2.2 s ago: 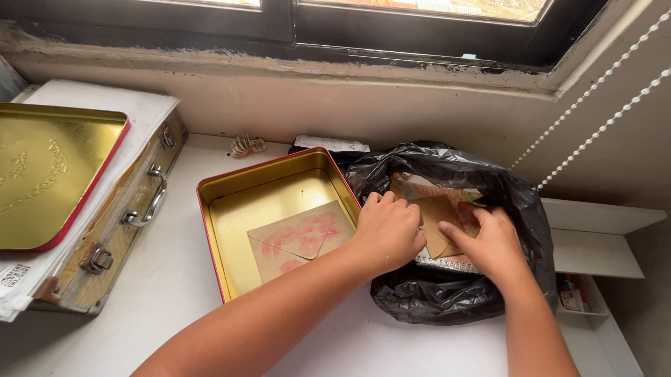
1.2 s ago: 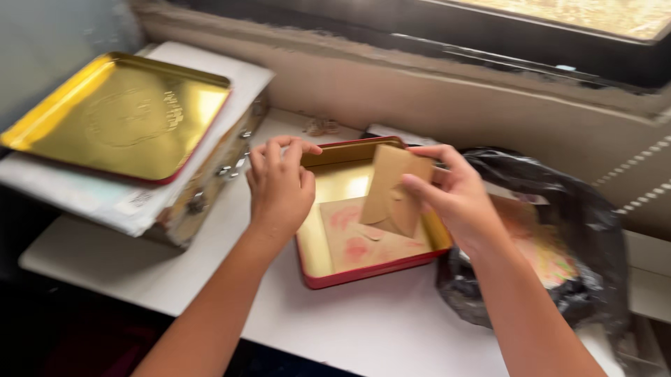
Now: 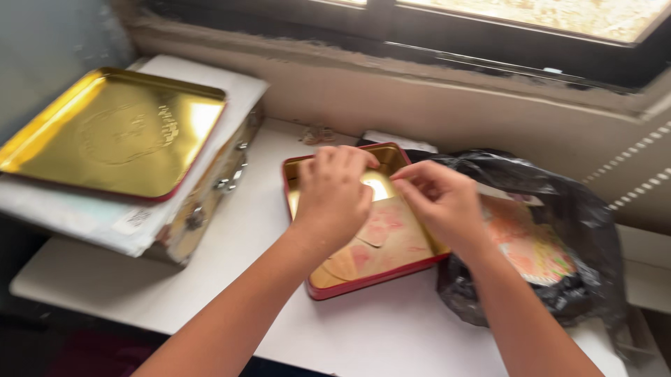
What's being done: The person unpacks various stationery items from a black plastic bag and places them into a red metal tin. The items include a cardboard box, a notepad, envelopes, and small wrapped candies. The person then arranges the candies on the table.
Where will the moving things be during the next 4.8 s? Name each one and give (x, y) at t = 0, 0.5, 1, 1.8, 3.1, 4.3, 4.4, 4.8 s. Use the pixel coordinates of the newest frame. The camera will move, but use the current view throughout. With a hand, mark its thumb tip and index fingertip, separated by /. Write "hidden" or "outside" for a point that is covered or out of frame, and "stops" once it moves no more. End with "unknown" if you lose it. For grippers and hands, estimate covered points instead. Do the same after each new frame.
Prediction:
butterfly-cover spiral notebook: (524, 241) (524, 238) (532, 225) (601, 208) (358, 215) (390, 211) stops
left hand: (365, 188)/(371, 165) (488, 280)/(505, 250) (492, 251)/(528, 237) (528, 208)/(537, 177) (307, 186)/(319, 168) (472, 250)/(455, 248) (467, 249)/(454, 246) (463, 250)/(455, 244)
right hand: (399, 187)/(399, 180) (558, 215)/(558, 208) (569, 219)/(575, 216) (632, 219)/(629, 199) (395, 259)/(381, 244) (516, 271)/(506, 262) (527, 257)/(523, 246) (500, 246)/(510, 223)

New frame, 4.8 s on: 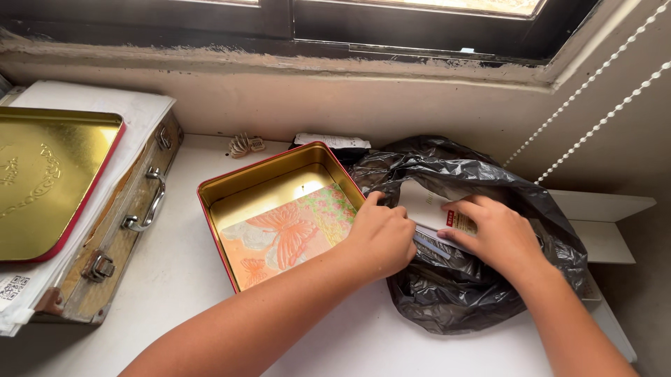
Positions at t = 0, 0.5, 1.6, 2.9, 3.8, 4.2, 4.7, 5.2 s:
black plastic bag: (470, 236) (464, 232) (478, 231) (461, 207) (458, 213) (463, 224) (471, 225) (469, 225)
white spiral notebook: (435, 209) (429, 202) (490, 159) (309, 225) (307, 240) (306, 260) (292, 248) (292, 248)
white envelope with gold moon: hidden (450, 222) (450, 222) (450, 222) (450, 222) (450, 222) (450, 222) (464, 210)
left hand: (407, 245)/(400, 239) (396, 251)/(405, 239) (384, 154)/(405, 163) (249, 195)/(266, 172) (278, 208)/(265, 195) (292, 222)/(284, 199) (430, 230)/(419, 230) (419, 234)/(415, 226)
right hand: (440, 234)/(448, 209) (453, 216)/(440, 198) (560, 154)/(556, 147) (382, 172)/(372, 143) (483, 163)/(499, 140) (506, 181)/(496, 167) (456, 236)/(466, 212) (466, 262)/(478, 200)

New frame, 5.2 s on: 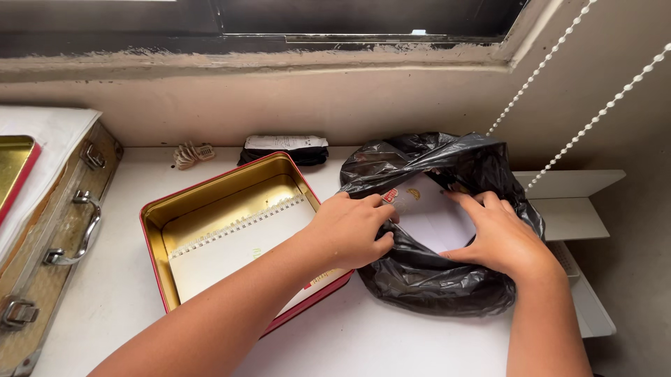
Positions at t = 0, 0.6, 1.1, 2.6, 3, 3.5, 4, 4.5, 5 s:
black plastic bag: (440, 225) (436, 229) (441, 254) (448, 269) (436, 265) stops
white envelope with gold moon: (430, 213) (452, 207) (545, 214) (526, 227) (387, 172) (214, 257) (235, 264) (245, 267) (250, 271)
left hand: (390, 238)/(387, 229) (394, 238)/(386, 236) (398, 222)/(397, 223) (408, 188)/(407, 161) (313, 125)/(302, 97) (165, 252)/(143, 179) (190, 229)/(177, 187) (213, 236)/(188, 204) (179, 264)/(191, 180)
right hand: (444, 260)/(451, 193) (485, 206)/(472, 180) (646, 192)/(605, 170) (593, 184)/(554, 153) (487, 149)/(482, 117) (309, 211)/(300, 183) (313, 238)/(313, 210) (302, 256)/(296, 225) (329, 237)/(300, 222)

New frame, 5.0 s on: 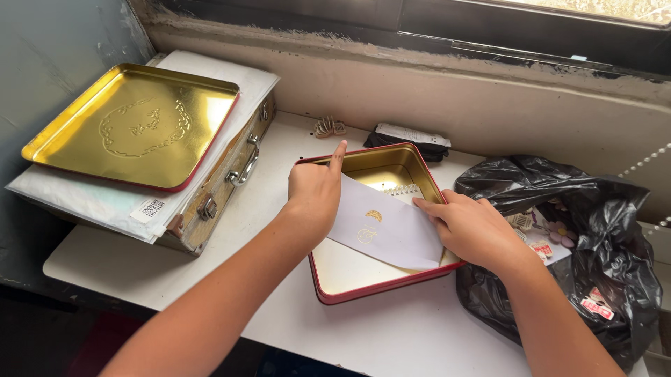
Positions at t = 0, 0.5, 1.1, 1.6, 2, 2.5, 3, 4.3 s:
black plastic bag: (561, 260) (561, 260) (564, 260) (558, 253) (553, 249) (557, 252) (550, 249) (550, 249)
white envelope with gold moon: (383, 222) (387, 206) (387, 206) (387, 206) (387, 206) (387, 206) (387, 206) (371, 228)
white card with purple drawing: (545, 243) (545, 243) (545, 243) (550, 229) (550, 214) (620, 219) (632, 207) (411, 195)
left hand: (307, 206)/(334, 142) (416, 177)/(430, 162) (510, 221)/(519, 197) (487, 222)/(500, 212) (494, 219)/(509, 209) (494, 215)/(511, 208) (422, 186)/(431, 171) (379, 189)/(372, 187)
right hand: (442, 220)/(416, 201) (471, 191)/(463, 169) (550, 242)/(560, 224) (531, 238)/(558, 223) (523, 213)/(533, 218) (623, 205)/(634, 216) (653, 187)/(654, 180) (393, 186)/(394, 177)

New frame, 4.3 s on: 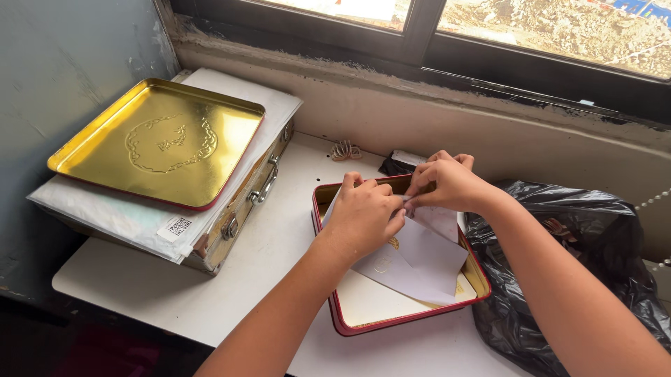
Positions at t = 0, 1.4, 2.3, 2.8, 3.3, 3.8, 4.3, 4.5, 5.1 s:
black plastic bag: (571, 272) (571, 272) (568, 287) (586, 296) (570, 293) stops
white envelope with gold moon: (404, 251) (408, 250) (390, 241) stops
thin white straw: hidden hidden hidden hidden (561, 220) (463, 194) (403, 282) (400, 297) (412, 307)
left hand: (401, 213)/(393, 209) (394, 227)/(397, 212) (501, 253)/(522, 229) (487, 268)/(491, 274) (533, 238)/(539, 226) (488, 191)/(477, 192) (360, 275)/(366, 265) (367, 298)/(370, 294) (386, 316)/(381, 312)
right hand: (410, 209)/(411, 201) (459, 191)/(449, 176) (605, 286)/(620, 249) (528, 326)/(528, 313) (515, 329)/(517, 321) (465, 244)/(461, 232) (431, 284)/(418, 268) (435, 299)/(429, 284) (450, 298)/(426, 293)

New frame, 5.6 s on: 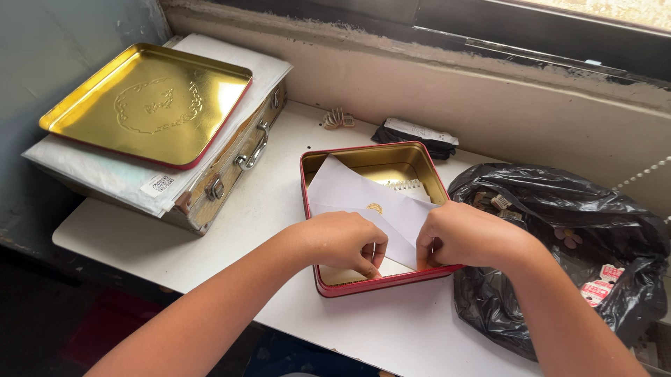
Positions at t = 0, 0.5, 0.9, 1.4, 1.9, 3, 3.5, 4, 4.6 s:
black plastic bag: (561, 260) (561, 260) (540, 251) (547, 245) (534, 254) (545, 266) (548, 261) (519, 246) (507, 260)
strip of red and white wrapped candies: (600, 286) (600, 286) (600, 286) (600, 286) (542, 260) (553, 271) (605, 258) (575, 203) (620, 168)
left hand: (375, 282)/(367, 266) (496, 219)/(497, 210) (474, 227)/(478, 168) (501, 212)/(525, 195) (466, 209)/(471, 207) (497, 234)/(505, 217) (455, 238)/(449, 223) (411, 198)/(404, 190) (460, 189)/(454, 157)
right hand: (439, 263)/(419, 266) (528, 209)/(513, 206) (553, 199)/(557, 169) (522, 208)/(526, 183) (533, 197)/(531, 192) (505, 235)/(498, 204) (574, 209)/(556, 185) (601, 162)/(592, 133) outside

